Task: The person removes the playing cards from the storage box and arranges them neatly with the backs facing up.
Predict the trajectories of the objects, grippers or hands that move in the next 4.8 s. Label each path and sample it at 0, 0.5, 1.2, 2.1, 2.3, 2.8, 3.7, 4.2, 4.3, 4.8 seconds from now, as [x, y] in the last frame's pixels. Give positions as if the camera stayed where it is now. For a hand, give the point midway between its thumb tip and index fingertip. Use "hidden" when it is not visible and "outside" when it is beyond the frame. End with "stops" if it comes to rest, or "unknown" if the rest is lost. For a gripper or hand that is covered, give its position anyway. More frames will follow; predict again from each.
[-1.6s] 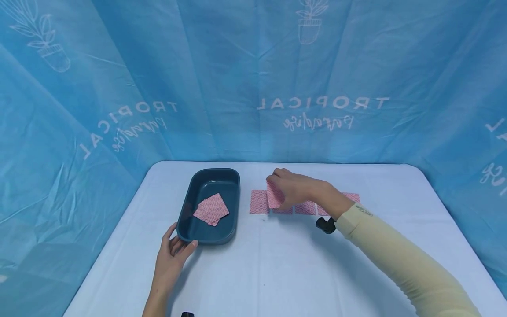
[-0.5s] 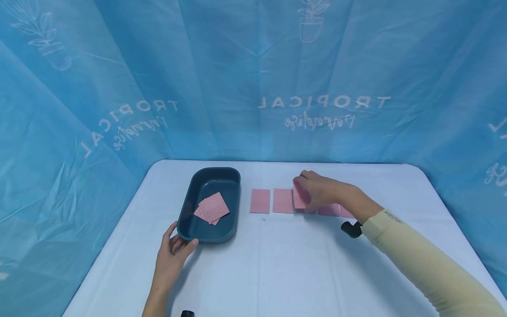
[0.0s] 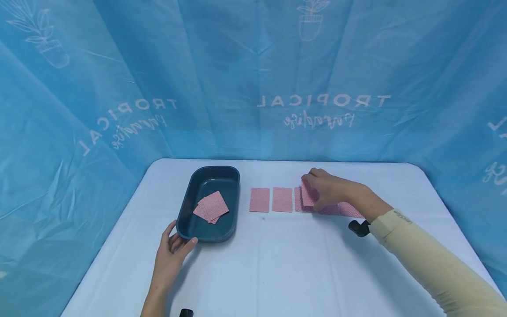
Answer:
red-backed playing card: [308, 195] [320, 196] [334, 199] [355, 203] [358, 203] [370, 206] [372, 206] [374, 210] stops
right hand: [309, 195] [320, 197] [335, 202] [355, 206] [358, 208] [368, 209] [366, 206] [344, 193] [338, 194] [319, 192]

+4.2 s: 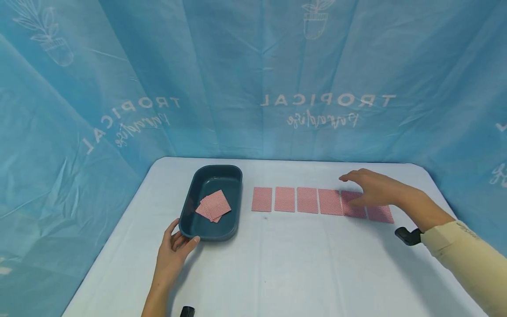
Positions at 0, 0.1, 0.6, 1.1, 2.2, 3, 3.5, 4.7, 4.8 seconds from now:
right hand: [347, 193] [341, 194] [322, 192] [302, 191] [266, 191] [237, 196] [225, 199] [215, 208] [214, 208]

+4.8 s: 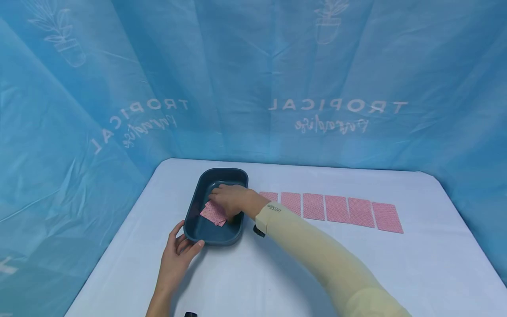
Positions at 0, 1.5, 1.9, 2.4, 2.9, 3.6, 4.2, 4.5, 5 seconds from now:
red-backed playing card: [219, 210] [216, 210] [219, 204] [227, 199] [237, 198] [251, 204] [257, 222] [258, 229] [257, 233]
right hand: [218, 211] [216, 212] [219, 206] [228, 200] [239, 201] [252, 206] [261, 222] [262, 230] [262, 234]

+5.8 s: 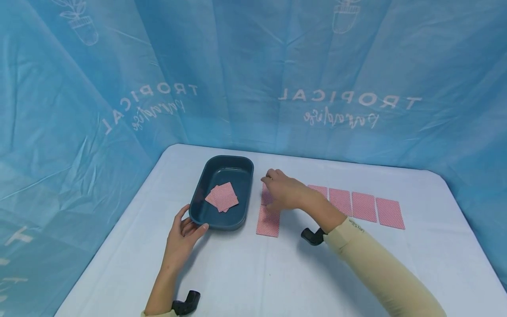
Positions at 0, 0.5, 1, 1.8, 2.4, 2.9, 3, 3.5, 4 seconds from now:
right hand: [265, 195] [247, 188] [233, 190] [220, 197] [221, 199] [222, 199] [222, 199] [222, 203] [225, 199]

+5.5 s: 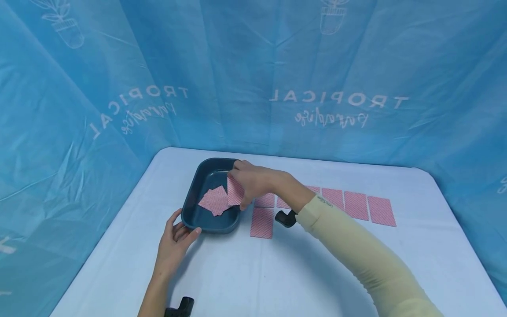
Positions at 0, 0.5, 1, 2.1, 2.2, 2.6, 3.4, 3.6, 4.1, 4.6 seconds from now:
red-backed playing card: [234, 191] [245, 192] [255, 194] [273, 215] [275, 216] [279, 223] [283, 224] [287, 227] stops
right hand: [235, 193] [243, 194] [255, 197] [273, 217] [275, 219] [279, 225] [282, 224] [278, 216] [261, 199] [246, 195]

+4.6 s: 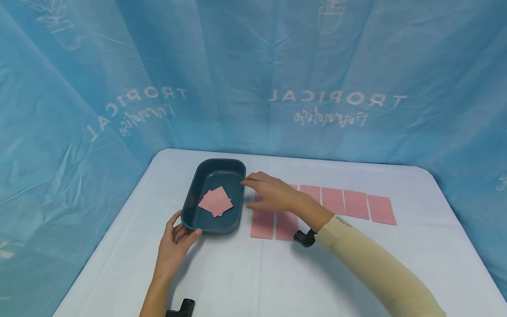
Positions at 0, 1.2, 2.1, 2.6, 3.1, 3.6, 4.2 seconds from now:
right hand: [246, 195] [223, 197] [215, 204] stops

